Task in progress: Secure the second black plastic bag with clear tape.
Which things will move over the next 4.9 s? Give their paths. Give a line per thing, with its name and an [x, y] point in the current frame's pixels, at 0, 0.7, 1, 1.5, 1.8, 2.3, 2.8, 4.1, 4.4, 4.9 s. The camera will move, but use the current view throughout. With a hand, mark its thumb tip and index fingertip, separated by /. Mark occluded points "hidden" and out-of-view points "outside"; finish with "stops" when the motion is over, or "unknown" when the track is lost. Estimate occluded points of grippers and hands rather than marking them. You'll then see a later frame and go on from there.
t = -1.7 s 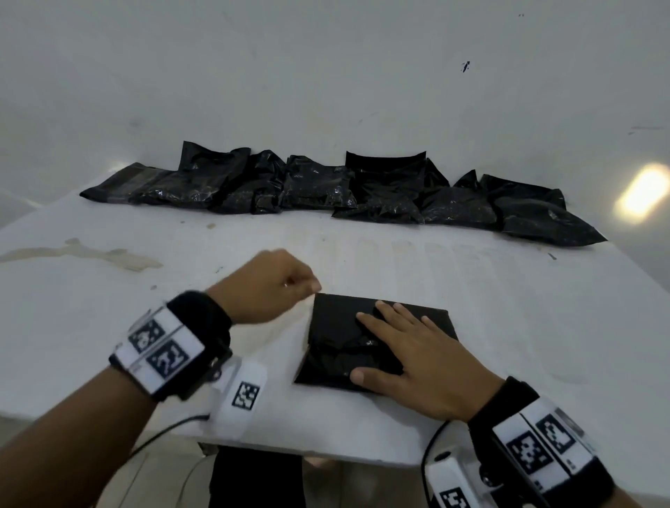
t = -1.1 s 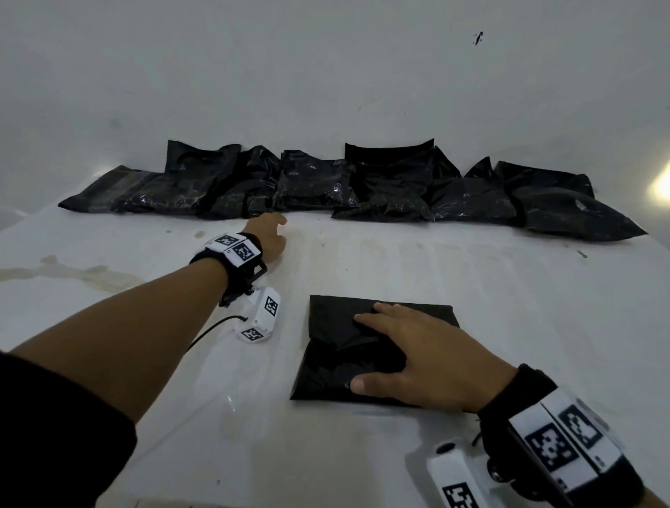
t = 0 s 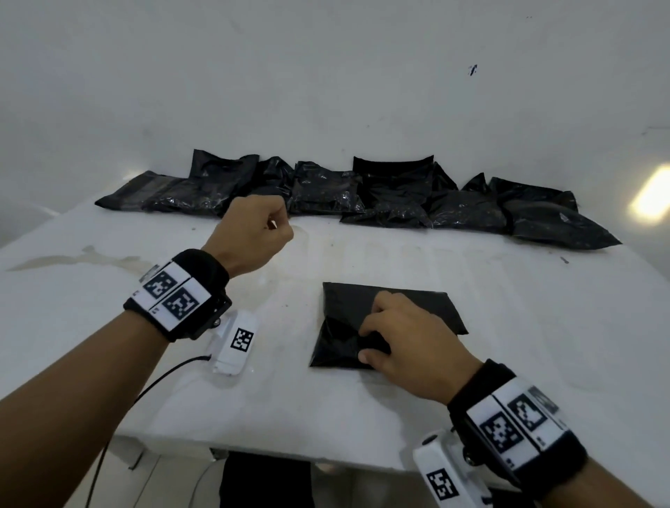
strip of clear tape: [267, 283] [275, 283] [283, 283] [280, 243] [284, 248] [310, 233] [273, 217] [388, 309] [389, 310] [390, 327]
left hand: [285, 225]/[281, 234] [272, 185]/[267, 197] [276, 185]/[270, 198] [291, 113]/[283, 125] [287, 102]/[281, 117] [261, 54]/[259, 71] [153, 126]/[141, 131] [284, 309]/[285, 308] [281, 306]/[283, 307] [282, 324]/[280, 316]
right hand: [356, 351]/[360, 337] [360, 328]/[350, 325] [346, 324]/[335, 316] [325, 345]/[334, 307] [309, 356]/[312, 299] [294, 357]/[305, 355] [352, 311]/[343, 317] [496, 293]/[496, 295] [489, 301]/[496, 294] [485, 321]/[494, 308]

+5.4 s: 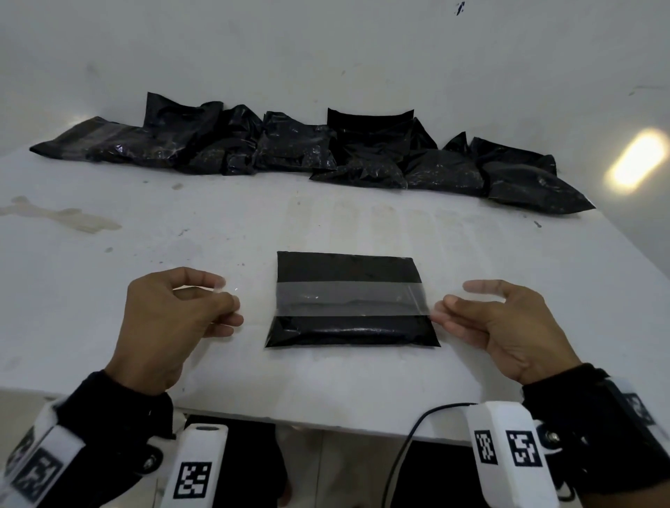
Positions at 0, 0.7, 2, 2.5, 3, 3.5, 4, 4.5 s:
strip of clear tape: [349, 299] [350, 303] [349, 313] [349, 309] [349, 312] [351, 315] [350, 315] [358, 313]
left hand: [233, 298]/[226, 286] [234, 304]/[228, 289] [239, 320]/[234, 295] [252, 286]/[236, 248] [397, 393]/[383, 310] [332, 370]/[318, 297] [370, 268]/[366, 210] [374, 320]/[370, 280]
right hand: [447, 298]/[458, 282] [434, 301]/[456, 284] [415, 323]/[449, 285] [412, 325]/[452, 284] [412, 327]/[448, 282] [407, 327]/[446, 283] [417, 326]/[451, 284] [441, 317]/[458, 285]

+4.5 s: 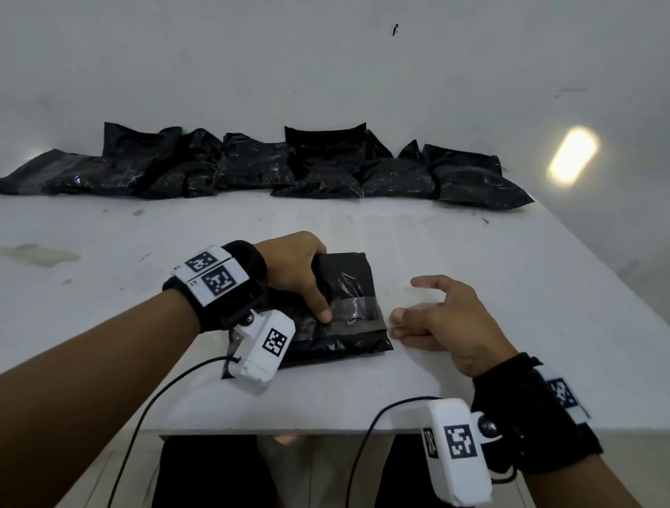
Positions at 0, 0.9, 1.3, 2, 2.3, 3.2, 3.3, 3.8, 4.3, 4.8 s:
folded black plastic bag: [312, 312] [290, 269] [297, 256] [301, 244] [344, 207] [309, 202] [307, 199] [297, 210] [270, 225] [127, 272]
strip of clear tape: [316, 319] [302, 285] [305, 273] [300, 267] [336, 216] [303, 210] [301, 207] [293, 220] [267, 233] [126, 277]
left hand: [329, 324]/[326, 286] [299, 289]/[310, 236] [306, 280]/[320, 222] [317, 258]/[323, 182] [202, 156]/[197, 150] [250, 223]/[249, 214] [251, 223]/[250, 213] [191, 187]/[227, 204] [201, 231]/[214, 230] [64, 287]/[65, 289]
right hand: [392, 315]/[408, 284] [387, 241]/[382, 249] [357, 276]/[349, 268] [352, 246]/[338, 244] [402, 220]/[385, 216] [362, 221]/[341, 215] [362, 222]/[343, 216] [344, 224]/[336, 220] [317, 228]/[306, 231] [189, 281]/[192, 279]

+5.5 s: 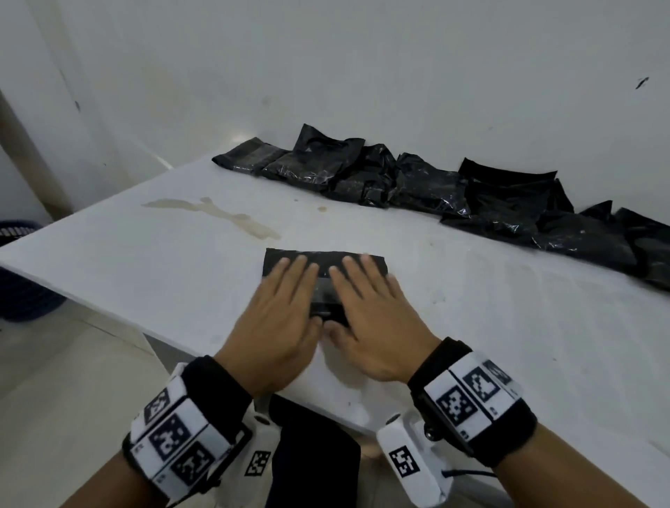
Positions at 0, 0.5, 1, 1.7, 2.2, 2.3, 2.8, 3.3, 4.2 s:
left hand: [320, 316]/[309, 270] [317, 336]/[319, 283] [317, 324]/[300, 279] [306, 285]/[284, 279] [306, 286]/[279, 282] [301, 287]/[280, 279] [283, 285]/[278, 278] [329, 315]/[310, 276] [310, 307]/[287, 276]
right hand: [327, 318]/[335, 263] [320, 344]/[323, 286] [330, 334]/[345, 282] [335, 287]/[355, 286] [323, 296]/[353, 286] [333, 297]/[357, 287] [359, 293]/[356, 289] [337, 333]/[340, 285] [363, 324]/[373, 291]

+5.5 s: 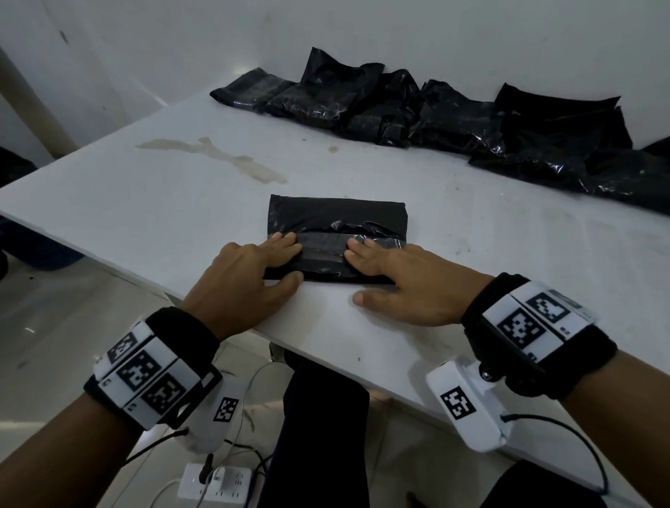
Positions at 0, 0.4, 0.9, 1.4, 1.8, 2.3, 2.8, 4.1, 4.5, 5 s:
folded black plastic bag: [336, 239] [337, 239] [341, 238] [350, 174] [328, 165] [343, 194] [341, 203] [333, 194] [319, 177] [314, 175]
strip of clear tape: [331, 247] [333, 248] [345, 246] [366, 219] [387, 192] [293, 207] [422, 194] [284, 198] [263, 180] [253, 183]
left hand: [300, 273]/[300, 243] [299, 273]/[299, 244] [326, 269]/[331, 244] [336, 187]/[340, 191] [282, 163]/[306, 141] [307, 215]/[307, 205] [325, 211]/[316, 188] [291, 210]/[301, 196] [298, 190]/[291, 177] [294, 198]/[284, 170]
right hand: [355, 290]/[345, 247] [352, 291]/[343, 248] [391, 263]/[422, 287] [427, 211]/[416, 218] [406, 165]/[365, 201] [397, 197]/[391, 184] [381, 207]/[389, 190] [405, 187]/[380, 195] [360, 179]/[361, 182] [357, 169]/[356, 175]

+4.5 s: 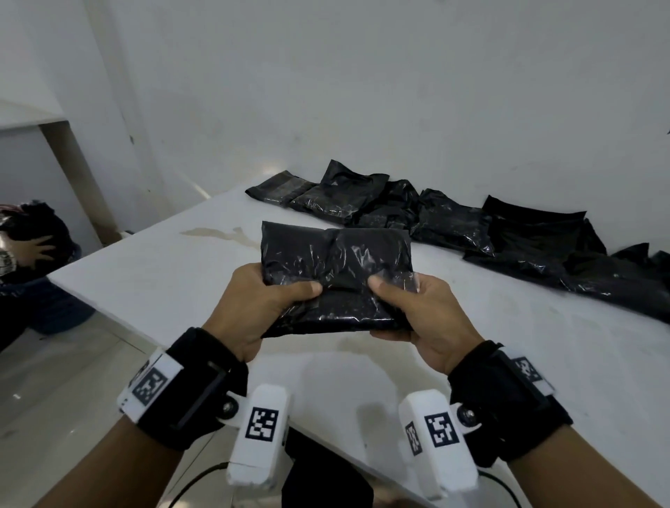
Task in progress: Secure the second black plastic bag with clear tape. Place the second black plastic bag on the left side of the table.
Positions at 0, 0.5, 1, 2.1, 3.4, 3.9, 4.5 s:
folded black plastic bag: [337, 278] [334, 276] [317, 262] [242, 220] [241, 217] [239, 218] [236, 213]
strip of clear tape: [293, 278] [284, 279] [286, 276] [234, 208] stops
left hand: [320, 288]/[315, 276] [317, 294]/[310, 270] [282, 251]/[292, 258] [222, 218]/[223, 230] [258, 235]/[245, 236] [275, 201]/[272, 196] [293, 218]/[290, 224]
right hand: [370, 280]/[370, 282] [368, 273]/[367, 276] [373, 257]/[352, 278] [263, 233]/[260, 224] [315, 239]/[320, 233] [346, 203]/[342, 209] [345, 218]/[351, 224]

